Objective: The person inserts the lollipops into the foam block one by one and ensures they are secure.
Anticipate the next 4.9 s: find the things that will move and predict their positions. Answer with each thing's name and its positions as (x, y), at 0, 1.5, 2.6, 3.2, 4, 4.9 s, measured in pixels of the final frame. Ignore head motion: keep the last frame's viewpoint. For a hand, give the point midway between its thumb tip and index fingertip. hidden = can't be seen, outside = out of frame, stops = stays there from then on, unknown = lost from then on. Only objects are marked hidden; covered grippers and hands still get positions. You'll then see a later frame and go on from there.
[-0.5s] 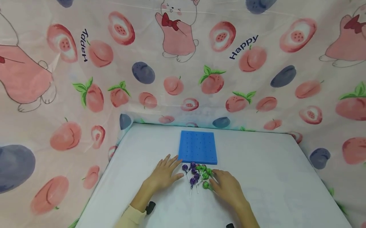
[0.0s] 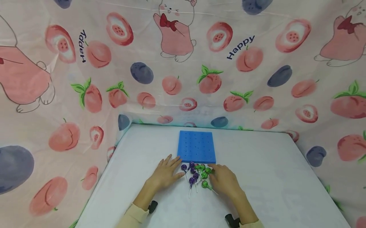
green lollipop: (208, 170) (210, 168) (215, 148) (214, 144) (213, 143) (211, 145)
right hand: (209, 170) (210, 169) (213, 147) (213, 143) (212, 143) (211, 145)

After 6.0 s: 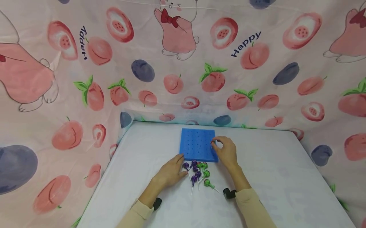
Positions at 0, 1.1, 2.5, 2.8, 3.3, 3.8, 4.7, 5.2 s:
green lollipop: (205, 165) (205, 165) (206, 168) (206, 167) (207, 168) (206, 168) (210, 160) (216, 152)
right hand: (213, 141) (207, 155) (204, 169) (204, 169) (204, 169) (204, 169) (209, 160) (215, 153)

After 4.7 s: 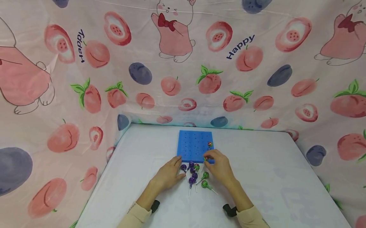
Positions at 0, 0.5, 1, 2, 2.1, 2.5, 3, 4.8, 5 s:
green lollipop: (206, 159) (212, 152) stops
right hand: (205, 159) (211, 152) (212, 150) (212, 151) (212, 152) (211, 153) (211, 153) (203, 174) (203, 174)

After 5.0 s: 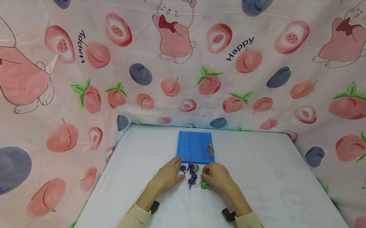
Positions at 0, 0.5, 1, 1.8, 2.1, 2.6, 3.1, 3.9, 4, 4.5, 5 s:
green lollipop: (204, 175) (204, 175) (205, 171) (205, 160) (206, 157) (207, 153) (206, 150) (205, 145) (205, 145) (206, 142) (206, 142)
right hand: (203, 175) (202, 176) (203, 172) (204, 160) (205, 157) (206, 153) (206, 150) (204, 145) (204, 145) (205, 142) (205, 141)

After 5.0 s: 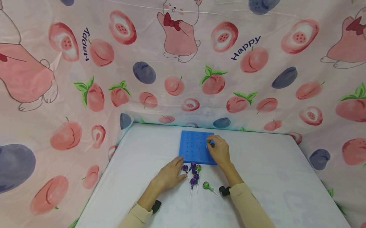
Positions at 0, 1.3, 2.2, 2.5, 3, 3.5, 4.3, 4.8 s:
right hand: (208, 141) (206, 143) (204, 145) (204, 147) (203, 156) (200, 163) (198, 166) (198, 167)

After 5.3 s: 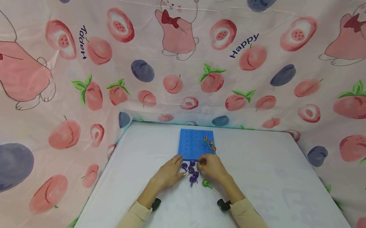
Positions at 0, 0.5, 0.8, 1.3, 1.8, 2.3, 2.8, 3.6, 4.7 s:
green lollipop: (200, 163) (202, 155) (202, 152) (204, 148) (205, 145) stops
right hand: (198, 164) (201, 156) (201, 153) (203, 148) (205, 145) (207, 142) stops

